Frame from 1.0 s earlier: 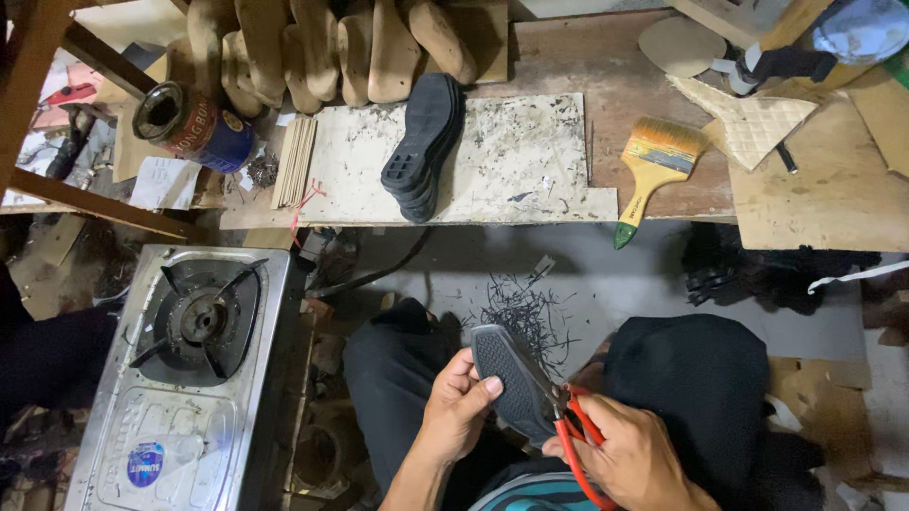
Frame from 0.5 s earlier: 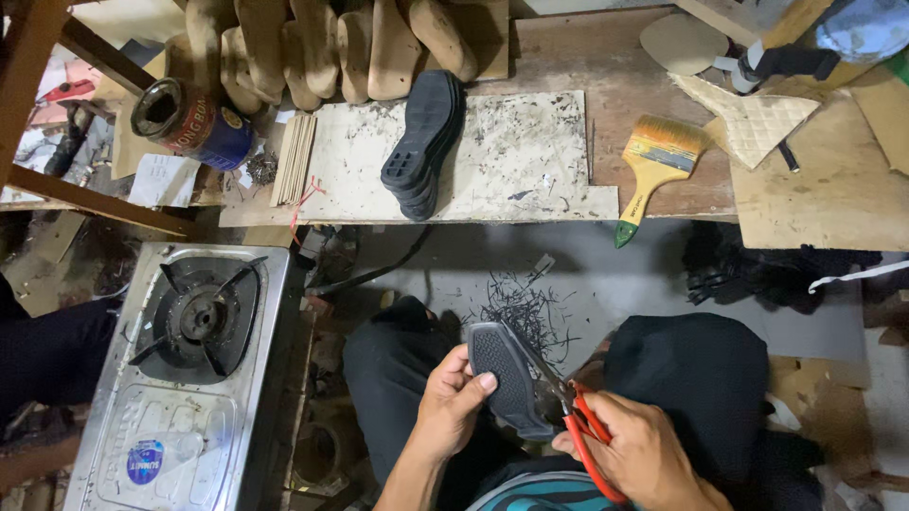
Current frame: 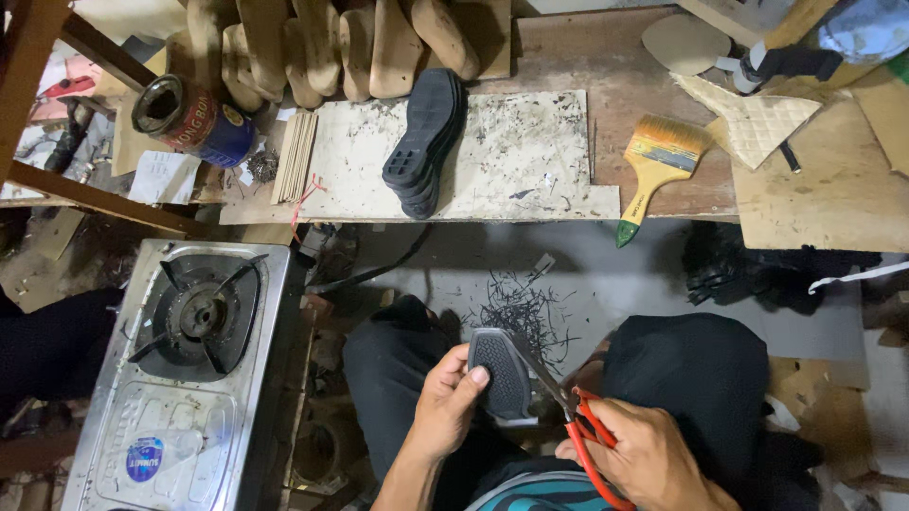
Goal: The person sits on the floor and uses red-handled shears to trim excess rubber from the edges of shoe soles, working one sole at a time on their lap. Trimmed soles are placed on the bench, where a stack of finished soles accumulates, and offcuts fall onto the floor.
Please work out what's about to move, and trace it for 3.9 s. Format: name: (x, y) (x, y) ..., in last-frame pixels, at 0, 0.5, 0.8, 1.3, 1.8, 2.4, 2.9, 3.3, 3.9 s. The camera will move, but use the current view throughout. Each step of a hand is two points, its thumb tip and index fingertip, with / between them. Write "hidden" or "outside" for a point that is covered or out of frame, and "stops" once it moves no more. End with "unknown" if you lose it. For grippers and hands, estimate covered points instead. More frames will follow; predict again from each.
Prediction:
red-handled shears: (575, 417) (575, 414) (573, 415) (586, 419) (582, 429) (593, 437) (596, 437) (574, 403) (575, 394)
black rubber shoe sole: (501, 376) (502, 379) (504, 382) (480, 378) (481, 395) (488, 404) (490, 406) (544, 424) (469, 344)
left hand: (485, 372)/(494, 353) (487, 371)/(495, 351) (487, 374)/(496, 352) (470, 375)/(479, 349) (474, 389)/(487, 367) (477, 400)/(492, 380) (481, 404)/(498, 382) (531, 420)/(544, 387) (488, 368)/(478, 326)
right hand: (559, 450)/(574, 410) (560, 444)/(579, 413) (558, 449)/(570, 404) (572, 454)/(591, 418) (565, 469)/(590, 427) (587, 476)/(599, 439) (596, 467)/(607, 441) (562, 435)/(569, 421) (558, 430)/(565, 410)

